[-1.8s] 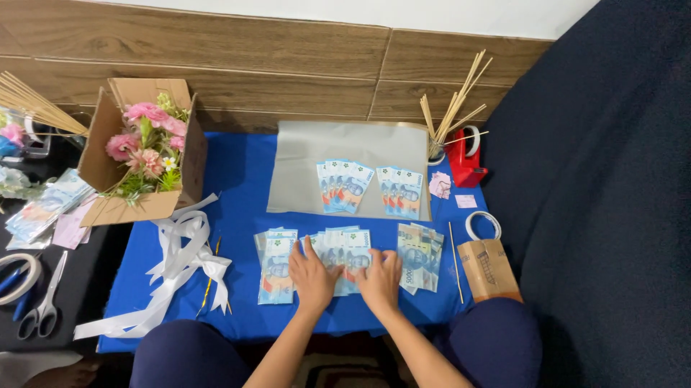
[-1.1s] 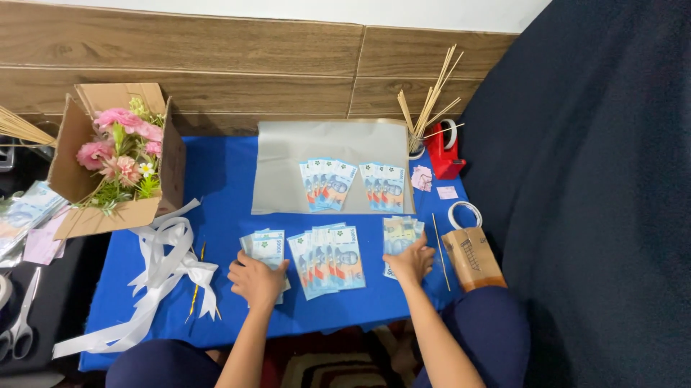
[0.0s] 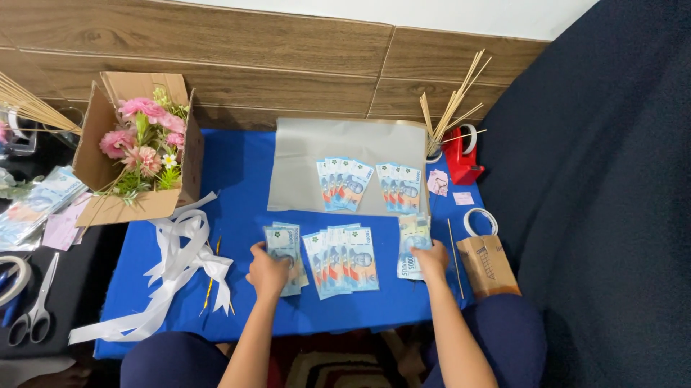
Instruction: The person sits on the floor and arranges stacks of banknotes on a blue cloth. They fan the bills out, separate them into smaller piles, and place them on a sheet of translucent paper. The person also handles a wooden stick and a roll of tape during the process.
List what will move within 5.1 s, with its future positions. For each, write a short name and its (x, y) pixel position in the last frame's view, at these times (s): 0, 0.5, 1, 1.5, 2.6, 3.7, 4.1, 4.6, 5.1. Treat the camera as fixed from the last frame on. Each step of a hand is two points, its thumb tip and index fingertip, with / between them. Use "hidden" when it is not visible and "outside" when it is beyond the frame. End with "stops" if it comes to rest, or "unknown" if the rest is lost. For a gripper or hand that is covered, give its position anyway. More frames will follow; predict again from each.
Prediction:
stack of blue banknotes: (284, 254) (304, 259) (322, 272) (318, 264) (323, 263) (327, 268) (326, 269) (326, 271) (341, 269)
stack of blue-green banknotes: (413, 246) (408, 246) (364, 259) (357, 263) (366, 263) (380, 254) (382, 256) (388, 254) (347, 256)
left hand: (287, 262)/(263, 247) (313, 253)/(309, 243) (330, 262)/(345, 257) (342, 272)/(334, 254) (344, 269)/(342, 253) (335, 254)/(328, 250) (339, 260)/(325, 255) (334, 263)/(328, 255) (332, 286)/(339, 292)
right hand: (408, 250)/(426, 244) (408, 242)/(410, 231) (369, 264)/(369, 250) (355, 278)/(362, 260) (371, 259)/(370, 248) (388, 250)/(389, 239) (394, 253)/(395, 244) (393, 251)/(397, 238) (359, 257)/(348, 250)

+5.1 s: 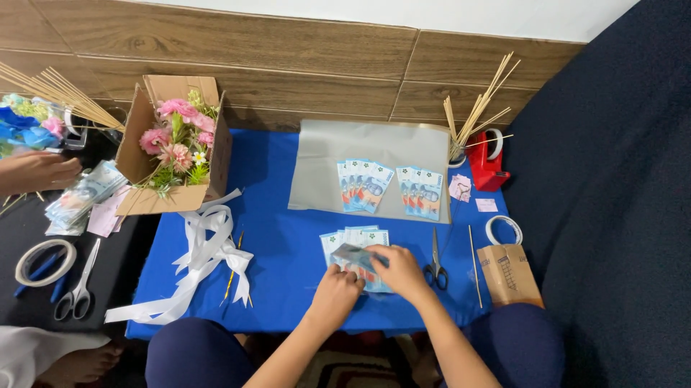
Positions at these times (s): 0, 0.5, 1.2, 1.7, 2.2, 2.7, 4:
stack of blue banknotes: (354, 269) (360, 267) (353, 272) (349, 262) (360, 260) (357, 261) (356, 255)
left hand: (345, 286)/(352, 292) (347, 277)/(348, 284) (344, 264)/(347, 270) (343, 271)/(347, 248) (339, 261)/(341, 259) (332, 271)/(335, 240) (333, 253)/(335, 246)
right hand: (372, 259)/(363, 251) (371, 257)/(371, 244) (352, 293)/(352, 266) (376, 270)/(360, 259) (383, 265)/(382, 257) (380, 271)/(377, 253) (375, 261)/(384, 240)

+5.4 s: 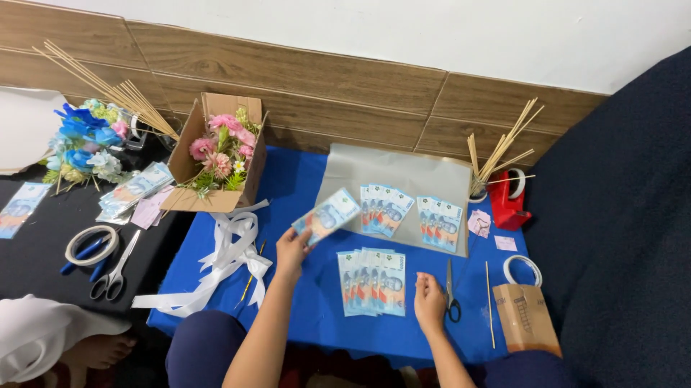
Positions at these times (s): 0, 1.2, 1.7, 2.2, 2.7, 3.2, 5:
stack of blue banknotes: (326, 217) (278, 166) stops
left hand: (309, 230)/(309, 225) (274, 176)/(270, 182) (272, 169)/(269, 180) (252, 186)/(218, 210) (244, 186)/(219, 187) (241, 185)/(222, 184) (285, 224)/(283, 221)

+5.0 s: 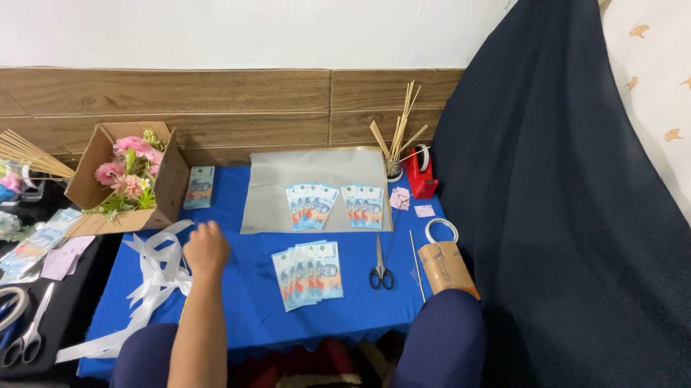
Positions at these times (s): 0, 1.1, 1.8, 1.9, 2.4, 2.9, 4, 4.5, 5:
bunch of light blue banknotes: (308, 274) (308, 274) (316, 273) (317, 271) (325, 264) (327, 251) (315, 267) (314, 253) (292, 278)
left hand: (214, 234)/(211, 232) (339, 326)/(340, 310) (297, 273)/(278, 267) (299, 270)/(282, 265) (325, 268)/(313, 254) (300, 265)/(311, 252) (298, 274)/(294, 264) (294, 267)/(293, 261) (281, 272)/(286, 264)

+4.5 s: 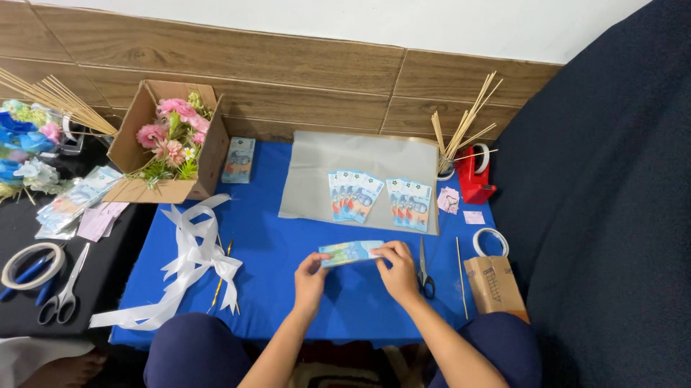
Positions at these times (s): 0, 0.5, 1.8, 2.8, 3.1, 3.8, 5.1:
bunch of light blue banknotes: (351, 253) (327, 281) (337, 267) (345, 267) (345, 275) (332, 266) (341, 268)
left hand: (328, 265)/(328, 259) (319, 274)/(322, 264) (334, 272)/(324, 260) (348, 277)/(344, 257) (350, 278)/(336, 253) (337, 268)/(343, 258) (339, 279)/(309, 237)
right hand: (377, 257)/(372, 256) (360, 273)/(351, 275) (350, 278)/(352, 266) (362, 275)/(365, 279) (353, 280)/(351, 264) (350, 284)/(366, 258) (364, 278)/(358, 268)

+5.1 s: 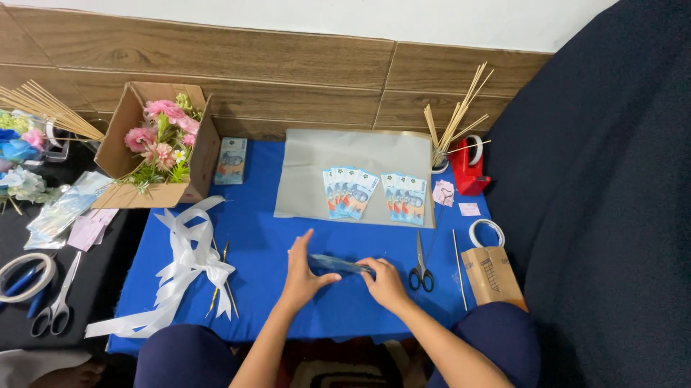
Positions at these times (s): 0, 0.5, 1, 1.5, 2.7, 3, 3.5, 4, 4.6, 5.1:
bunch of light blue banknotes: (340, 265) (346, 265) (341, 262) (341, 266) (268, 252) (263, 250) (258, 251) (265, 251) (258, 256) (258, 256)
left hand: (339, 276)/(307, 235) (329, 268)/(327, 245) (320, 265)/(320, 254) (322, 265)/(320, 259) (264, 260)/(253, 246) (254, 259)/(242, 249) (249, 257)/(239, 240) (248, 257)/(243, 251) (329, 260)/(331, 244) (342, 282)/(330, 252)
right hand: (363, 274)/(357, 264) (363, 273)/(361, 257) (365, 270)/(362, 266) (369, 274)/(367, 269) (357, 283)/(355, 280) (372, 278)/(369, 272) (386, 272)/(384, 266) (381, 274)/(380, 268) (417, 232)/(419, 224) (449, 174)/(461, 157)

